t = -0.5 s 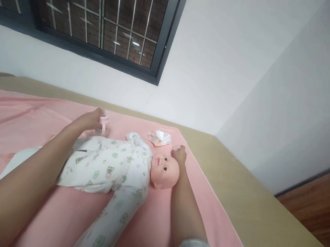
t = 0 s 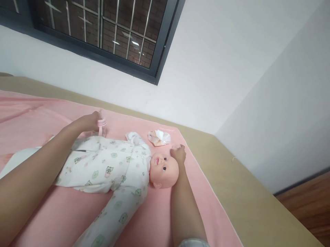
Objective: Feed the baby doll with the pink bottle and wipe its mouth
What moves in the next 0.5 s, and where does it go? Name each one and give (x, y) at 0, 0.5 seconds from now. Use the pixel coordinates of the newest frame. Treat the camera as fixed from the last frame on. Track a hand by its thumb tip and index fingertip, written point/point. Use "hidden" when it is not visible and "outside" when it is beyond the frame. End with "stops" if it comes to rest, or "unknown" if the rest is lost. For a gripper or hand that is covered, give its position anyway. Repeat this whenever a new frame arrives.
right hand: (173, 151)/(180, 145) (177, 145)/(181, 142)

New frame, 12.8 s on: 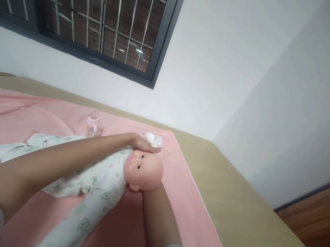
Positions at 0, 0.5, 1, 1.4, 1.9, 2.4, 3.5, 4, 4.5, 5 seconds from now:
white tissue: (151, 137) (151, 137) (151, 137) (151, 137) (151, 137) (138, 150) (132, 162) (132, 160) (133, 158) (136, 156)
left hand: (162, 155)/(154, 161) (166, 154)/(159, 163) (164, 149)/(156, 160) (145, 129)/(141, 142) (130, 133)/(132, 139) (136, 143)/(141, 133) (134, 166)/(135, 166) (133, 162)/(134, 162) (134, 157)/(137, 159) (136, 156)/(141, 158)

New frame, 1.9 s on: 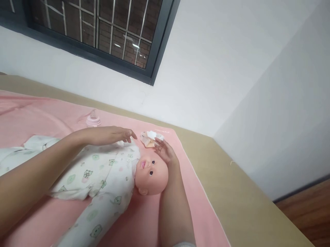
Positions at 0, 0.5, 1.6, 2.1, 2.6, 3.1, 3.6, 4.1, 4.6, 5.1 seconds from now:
white tissue: (152, 135) (142, 150) (136, 163) (136, 161) (137, 158) (140, 157) (141, 163) (141, 160) (136, 162) (135, 162)
left hand: (135, 134)/(135, 140) (141, 144)/(145, 132) (140, 168)/(141, 167) (138, 163)/(139, 163) (139, 158)/(142, 159) (141, 157)/(146, 159) (144, 162)/(149, 164) (144, 159)/(148, 160) (140, 162)/(144, 164) (137, 163)/(142, 165)
right hand: (162, 140)/(157, 139) (161, 139)/(150, 147) (157, 144)/(151, 147) (155, 145)/(150, 147) stops

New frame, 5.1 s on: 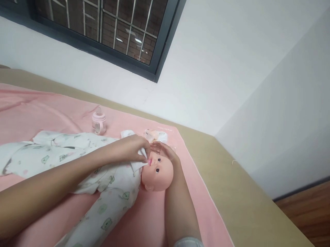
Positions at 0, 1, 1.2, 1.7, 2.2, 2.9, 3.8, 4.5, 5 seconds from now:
left hand: (144, 160)/(148, 162) (146, 153)/(150, 155) (148, 154)/(152, 155) (149, 157)/(153, 159) (149, 154)/(153, 156) (146, 162)/(150, 164) (145, 154)/(149, 156) (152, 159)/(154, 160) (150, 153)/(153, 155)

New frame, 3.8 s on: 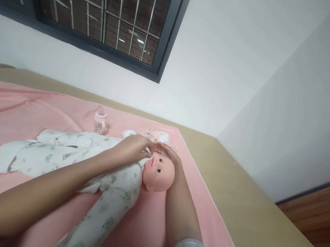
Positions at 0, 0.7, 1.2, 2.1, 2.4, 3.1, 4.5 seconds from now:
white tissue: (146, 156) (148, 159) (147, 155) (151, 129) (155, 127) (157, 132) (157, 132)
left hand: (147, 154)/(150, 156) (154, 159)/(155, 161) (151, 153)/(154, 155) (138, 120)/(138, 111) (120, 104)/(119, 100) (98, 106)/(95, 103) (104, 118)/(105, 109)
right hand: (160, 144)/(155, 145) (159, 143)/(155, 144) (159, 144)/(155, 144) (162, 128)/(157, 130) (161, 137)/(159, 131) (165, 140)/(165, 136) (175, 147)/(179, 140)

